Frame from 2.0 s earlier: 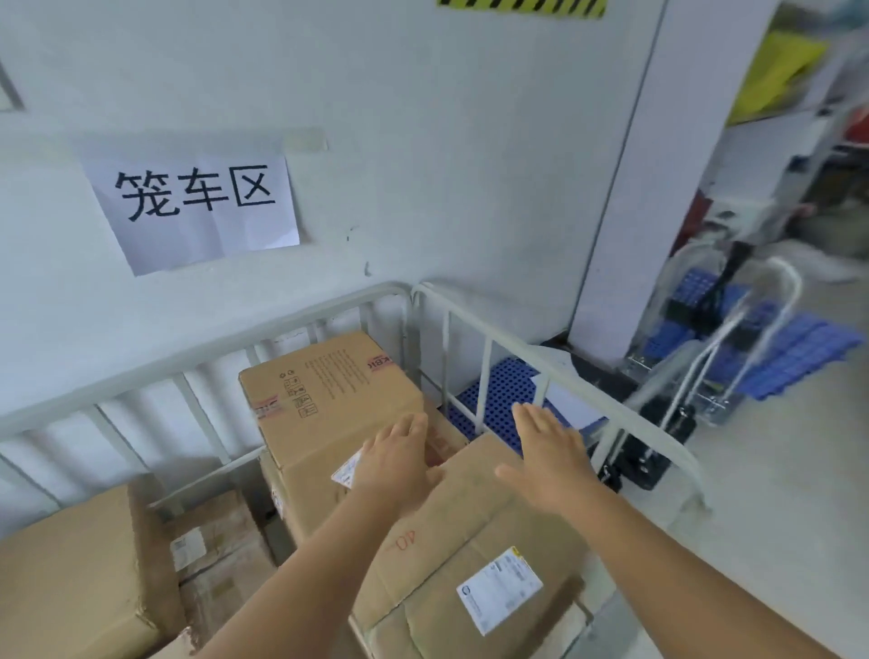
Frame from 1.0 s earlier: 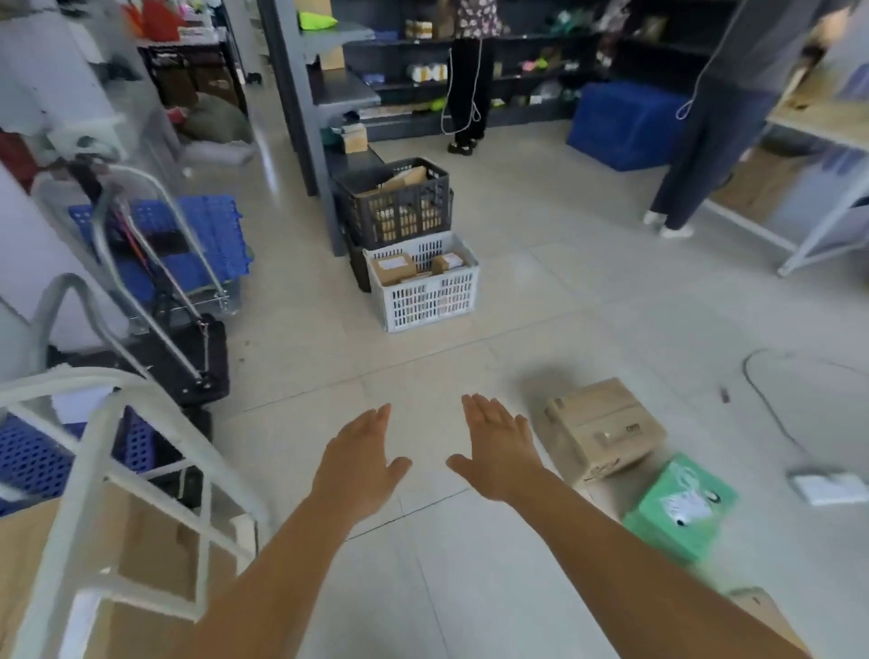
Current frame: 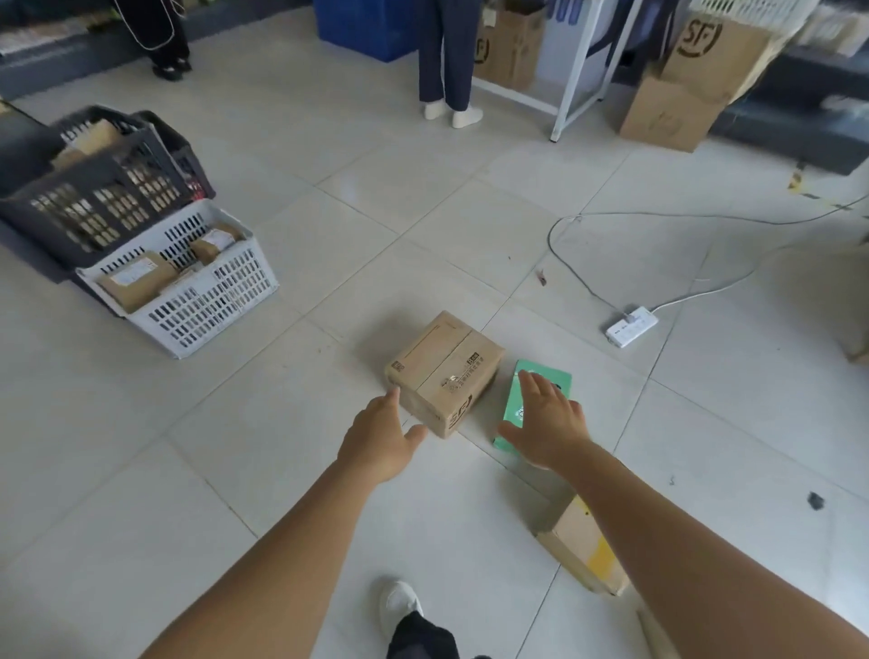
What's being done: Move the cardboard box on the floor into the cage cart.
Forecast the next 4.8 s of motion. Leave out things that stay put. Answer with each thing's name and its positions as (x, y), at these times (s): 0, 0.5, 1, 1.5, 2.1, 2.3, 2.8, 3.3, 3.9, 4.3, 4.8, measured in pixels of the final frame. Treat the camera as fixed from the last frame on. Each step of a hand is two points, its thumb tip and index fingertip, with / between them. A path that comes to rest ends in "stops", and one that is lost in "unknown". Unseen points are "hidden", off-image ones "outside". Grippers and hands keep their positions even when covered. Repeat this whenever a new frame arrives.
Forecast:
brown cardboard box with printed QR codes: (444, 371) (444, 371) (444, 371) (444, 368) (420, 353) (395, 341) (256, 322) outside hidden hidden hidden
left hand: (424, 419)/(392, 379) (403, 360)/(378, 337) (418, 362)/(396, 351) (429, 387)/(394, 382) (400, 374)/(365, 367) (372, 368)/(332, 358) (208, 377)/(116, 370) outside unknown
right hand: (495, 417)/(523, 364) (475, 339)/(489, 306) (479, 336)/(484, 314) (467, 358)/(472, 326) (448, 342)/(457, 316) (425, 329)/(435, 300) (310, 305)/(325, 259) (5, 289)/(13, 190) unknown

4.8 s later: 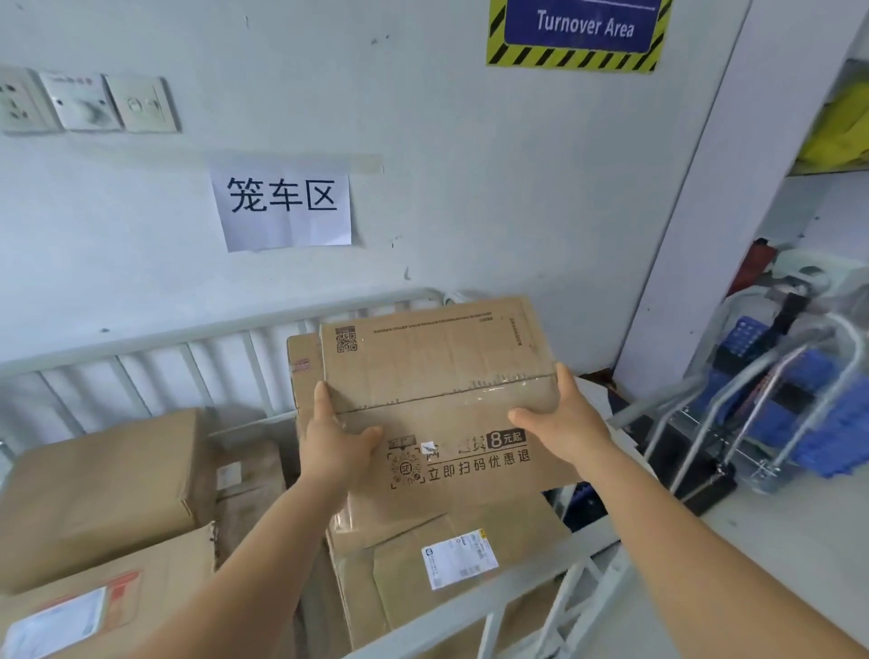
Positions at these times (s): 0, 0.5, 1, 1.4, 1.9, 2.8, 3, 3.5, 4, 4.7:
brown cardboard box with printed QR codes: (444, 408) (455, 468) (452, 469) (451, 465) (444, 449) stops
left hand: (380, 428)/(324, 376) (408, 464)/(370, 438) (413, 458)/(375, 441) (424, 457)/(388, 422) (504, 509)/(505, 447) unknown
right hand: (510, 412)/(546, 368) (499, 445)/(528, 413) (497, 435)/(519, 404) (497, 434)/(522, 395) (565, 520)/(616, 475) unknown

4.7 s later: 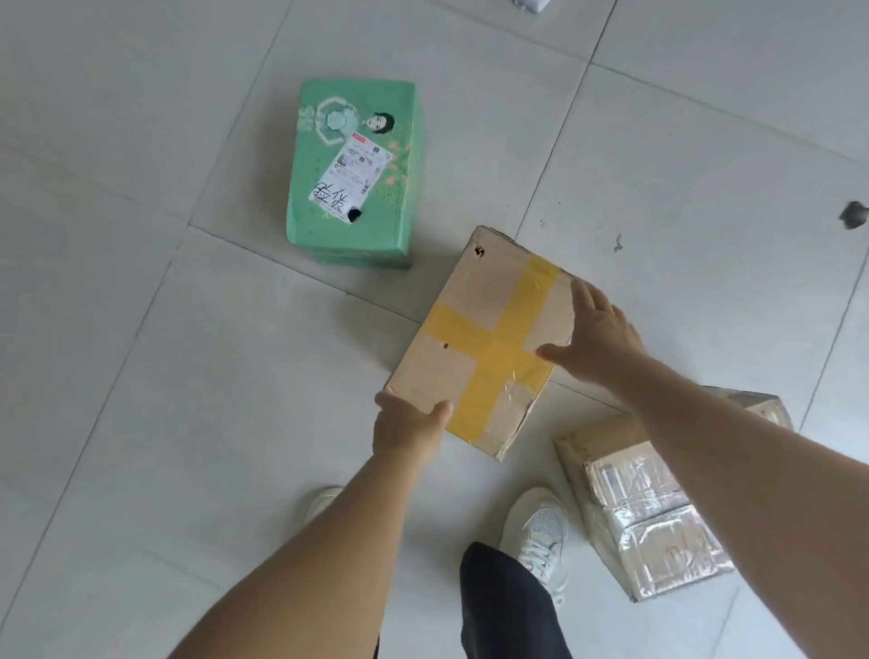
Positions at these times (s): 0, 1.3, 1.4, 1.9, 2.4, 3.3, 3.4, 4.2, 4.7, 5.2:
cardboard box with yellow tape cross: (486, 342) (150, 259) outside hidden hidden hidden hidden hidden hidden hidden
left hand: (445, 401)/(395, 403) (15, 341)/outside outside unknown
right hand: (535, 346)/(579, 274) (369, 276)/(567, 72) (203, 204)/outside unknown

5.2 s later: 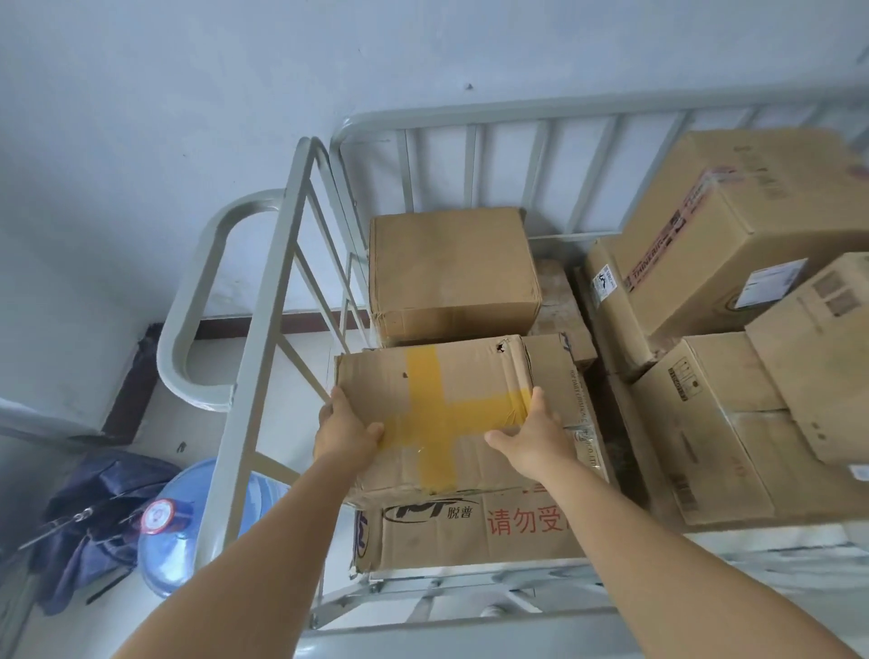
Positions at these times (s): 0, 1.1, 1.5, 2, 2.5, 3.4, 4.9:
cardboard box with yellow tape cross: (434, 419) (431, 539) stops
left hand: (376, 422)/(334, 384) outside unknown
right hand: (487, 428)/(542, 383) outside unknown

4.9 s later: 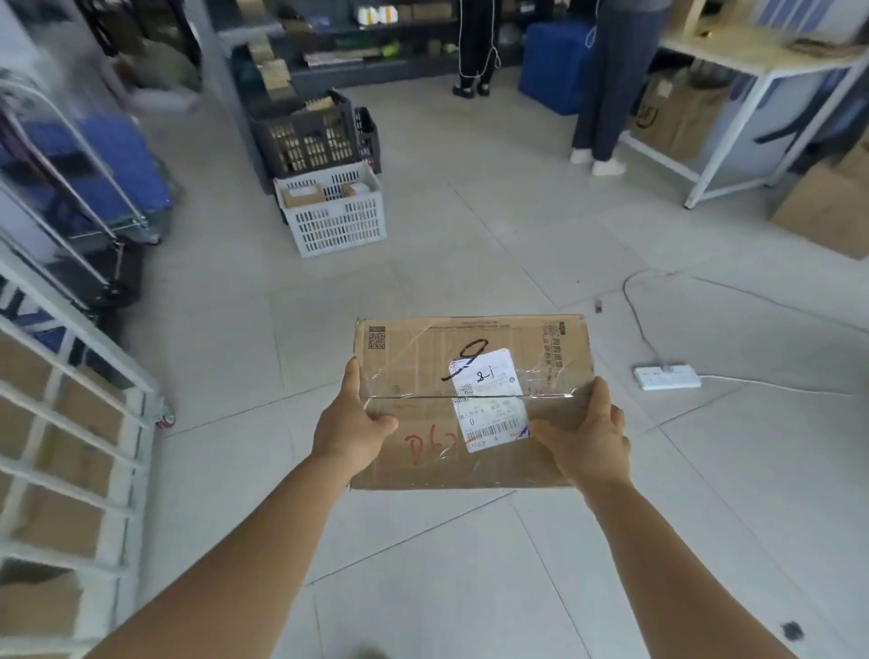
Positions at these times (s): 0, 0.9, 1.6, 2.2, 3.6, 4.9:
cardboard box with white label and handwriting: (474, 401) outside hidden hidden hidden hidden
left hand: (391, 414)/(350, 353) outside unknown
right hand: (533, 424)/(579, 387) outside unknown

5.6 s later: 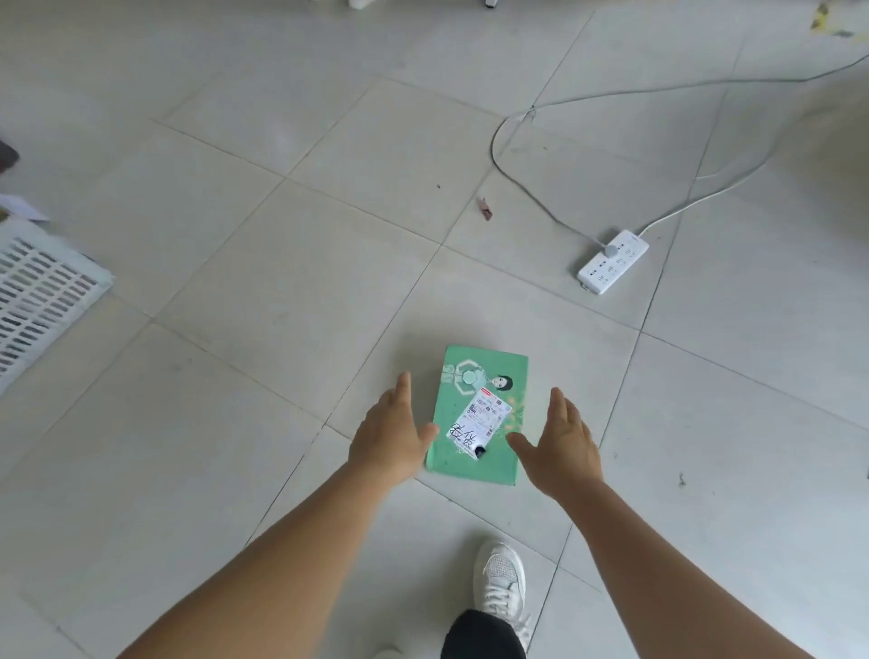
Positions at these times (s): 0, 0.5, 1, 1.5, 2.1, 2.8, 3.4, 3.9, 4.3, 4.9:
green printed box with shipping label: (478, 414) (478, 416) (478, 415) (421, 339) outside hidden hidden hidden hidden hidden
left hand: (434, 416)/(401, 363) (455, 417)/(426, 382) (450, 422)/(430, 383) (364, 363)/(335, 298) unknown
right hand: (511, 429)/(561, 386) (492, 422)/(530, 395) (491, 427)/(528, 389) (447, 366)/(496, 289) outside unknown

